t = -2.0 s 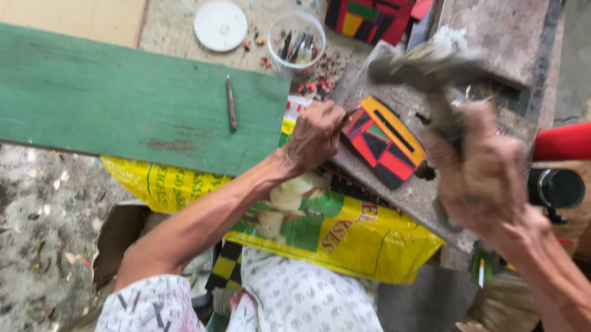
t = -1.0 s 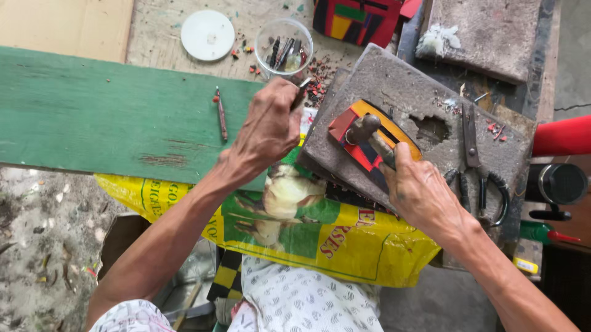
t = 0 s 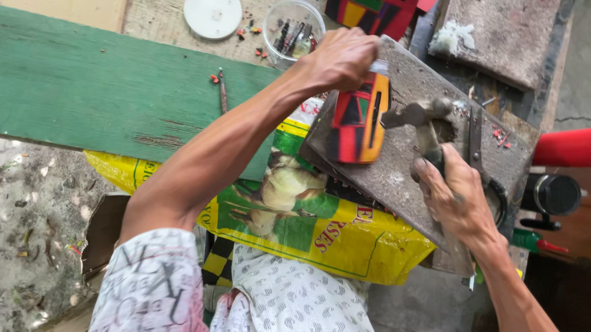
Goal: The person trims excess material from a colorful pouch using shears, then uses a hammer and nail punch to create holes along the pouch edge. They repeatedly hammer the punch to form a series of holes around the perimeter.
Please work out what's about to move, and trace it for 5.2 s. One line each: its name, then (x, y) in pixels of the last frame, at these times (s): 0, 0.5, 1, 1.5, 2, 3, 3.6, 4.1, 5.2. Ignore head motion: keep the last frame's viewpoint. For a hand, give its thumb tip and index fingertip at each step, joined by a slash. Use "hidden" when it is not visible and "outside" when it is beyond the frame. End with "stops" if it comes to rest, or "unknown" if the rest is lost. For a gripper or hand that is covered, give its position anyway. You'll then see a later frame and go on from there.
ball-peen hammer: (430, 150) (406, 152) (401, 153) (412, 154) (390, 157) (401, 162) (400, 162) (400, 160) (438, 132)
colorful patchwork pouch with orange strip: (361, 118) (366, 108) (377, 100) (382, 97) (381, 97) (377, 100) stops
flat metal chisel blade: (377, 66) (417, 58) (391, 51) (356, 83) (355, 87) (338, 99) (340, 100) (345, 111) (348, 121)
left hand: (359, 68)/(358, 62) (398, 44)/(400, 44) (363, 64)/(367, 60) (343, 110)/(341, 106) (347, 110)/(345, 104) (346, 113)/(344, 106) (344, 115)/(354, 102) (344, 123)/(343, 115) (344, 127)/(343, 122)
right hand: (421, 163)/(426, 173) (399, 166)/(416, 167) (399, 170)/(417, 167) (411, 173)/(425, 166) (390, 172)/(407, 172) (400, 176)/(416, 174) (398, 175)/(415, 172) (399, 176)/(416, 171) (430, 142)/(445, 150)

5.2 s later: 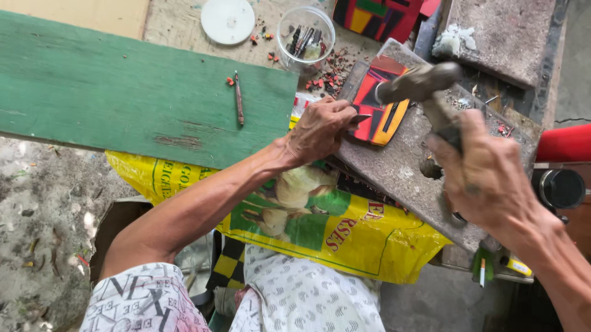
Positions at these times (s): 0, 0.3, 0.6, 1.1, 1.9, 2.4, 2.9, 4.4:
ball-peen hammer: (445, 124) (423, 126) (437, 132) (405, 148) (412, 151) (413, 153) (444, 115) (447, 131)
colorful patchwork pouch with orange strip: (379, 101) (379, 101) (379, 101) (382, 97) (399, 113) (396, 118) stops
flat metal chisel blade: (356, 119) (355, 114) (359, 119) (352, 72) (359, 79) (366, 90) (367, 100) (370, 105)
left hand: (352, 125)/(351, 120) (348, 124)/(352, 119) (352, 125)/(350, 120) (353, 88)/(348, 88) (363, 97)/(360, 91) (366, 107)/(358, 101) (361, 111)/(359, 105) (356, 117)/(354, 112)
right hand: (438, 134)/(452, 141) (427, 151)/(442, 157) (428, 143)/(446, 146) (404, 164)/(423, 160) (410, 168)/(424, 159) (409, 166)/(423, 159) (433, 127)/(449, 134) (432, 145)/(443, 147)

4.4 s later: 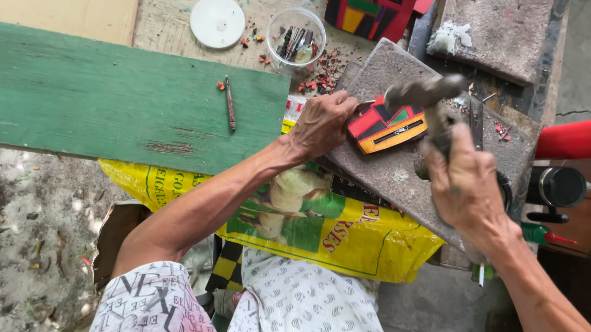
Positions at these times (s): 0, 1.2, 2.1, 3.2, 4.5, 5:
ball-peen hammer: (440, 131) (444, 149) (439, 152) (439, 152) (448, 137) (449, 134)
colorful patchwork pouch with orange strip: (388, 123) (394, 117) (368, 91) (365, 126) (381, 128) (381, 128)
flat metal chisel blade: (362, 106) (270, 116) stops
rusty brown punch: (230, 104) (230, 104) (230, 104) (230, 104) (230, 104) (243, 115)
left hand: (349, 118)/(347, 113) (381, 117)/(373, 83) (380, 113)/(372, 89) (361, 173)/(361, 140) (277, 104)/(268, 92) (244, 113)/(240, 99)
right hand: (425, 145)/(436, 146) (438, 163)/(454, 144) (391, 145)/(390, 139) (461, 148)/(468, 137) (447, 165)/(460, 147) (436, 159)/(449, 148)

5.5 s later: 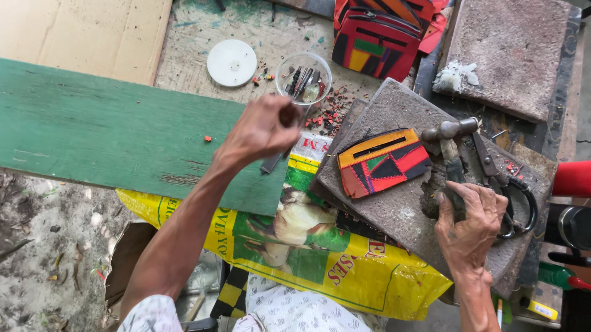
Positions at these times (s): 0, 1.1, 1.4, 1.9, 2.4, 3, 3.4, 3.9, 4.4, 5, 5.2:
ball-peen hammer: (454, 169) (454, 178) (461, 176) (447, 182) (386, 120) (334, 133) stops
colorful patchwork pouch with orange strip: (383, 162) (383, 162) (383, 162) (383, 162) (386, 164) (378, 149) (383, 138) (377, 139) (375, 144) (376, 145) (379, 142)
rusty brown punch: (294, 111) (325, 105) stops
black nail punch: (294, 81) (375, 136) (405, 157) (495, 201) (487, 200) (428, 161) (432, 162) (376, 163) (375, 159) (382, 166) (384, 164)
left hand: (294, 129)/(295, 126) (312, 70)/(304, 76) (414, 161)/(414, 156) (455, 189)/(447, 185) (396, 142)/(382, 124) (344, 163)/(332, 132) (342, 161)/(332, 134) (341, 159)/(332, 135) (340, 155)/(333, 129) (346, 158)/(346, 125) (347, 160)/(345, 126)
right hand: (440, 195)/(451, 188) (439, 198)/(450, 188) (420, 198)/(424, 176) (489, 210)/(480, 207) (485, 204)/(480, 198) (416, 160)/(421, 156) (419, 161)/(422, 156) (374, 156)/(371, 158) (370, 157)/(370, 163) (386, 161)/(381, 165) (389, 156)/(382, 159)

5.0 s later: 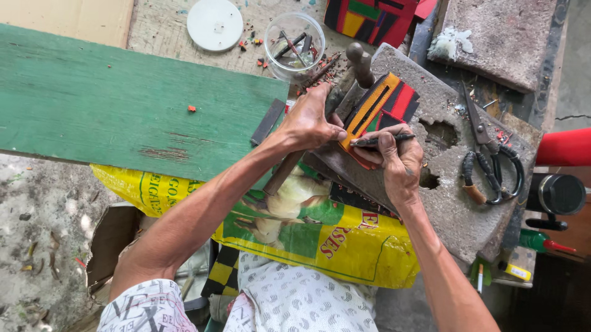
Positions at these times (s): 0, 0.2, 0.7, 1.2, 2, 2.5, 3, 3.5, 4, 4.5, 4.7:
ball-peen hammer: (332, 101) (331, 101) (340, 106) (343, 114) (338, 109) (318, 90) (353, 102) (345, 126) (359, 100) (356, 103) (337, 115)
black nail punch: (382, 139) (384, 137) (381, 140) (374, 141) (366, 134) (368, 133) (368, 136) (364, 132) stops
left hand: (344, 131)/(344, 96) (346, 133)/(344, 97) (344, 136)/(344, 107) (337, 142)/(338, 113) (333, 135)/(334, 114) (336, 105)/(318, 95) (366, 118)/(347, 102) (354, 141)/(331, 127) (361, 126)/(336, 118) (363, 116)/(344, 115) (333, 133)/(311, 123)
right hand: (387, 133)/(380, 138) (390, 128)/(382, 133) (381, 133)/(379, 134) (366, 137)/(367, 139) (350, 135)/(355, 135) (353, 136)/(358, 135) (354, 139)/(354, 140) (351, 136)/(355, 135) (351, 137)/(357, 138) (350, 139)/(356, 139) (350, 137)/(367, 142)

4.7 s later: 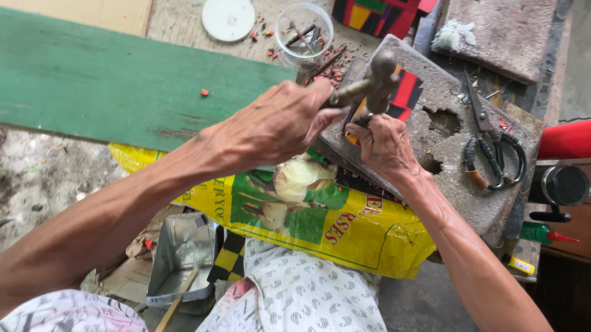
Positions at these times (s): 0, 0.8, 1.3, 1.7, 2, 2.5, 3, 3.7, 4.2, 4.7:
ball-peen hammer: (337, 98) (336, 104) (318, 115) (315, 113) (311, 90) (343, 79) (358, 96) (334, 86) (344, 86) (343, 86)
black nail punch: (362, 122) (361, 118) (373, 112) (375, 115) (375, 117) (373, 118) (371, 119) (376, 118) (386, 123) (381, 129)
left hand: (333, 116)/(312, 107) (347, 112)/(323, 105) (321, 126)/(303, 121) (320, 122)/(303, 119) (318, 99)/(296, 100) (347, 96)/(326, 89) (369, 105)/(345, 97) (329, 108)/(319, 107) (344, 118)/(339, 91) (342, 116)/(339, 91)
right hand: (351, 127)/(368, 132) (352, 120)/(356, 118) (362, 113)/(371, 119) (365, 117)/(367, 118) (364, 118)/(368, 120) (356, 119)/(362, 120) (355, 118)/(365, 122) (361, 119)/(368, 120) (390, 114)/(387, 120) (373, 122)/(375, 124)

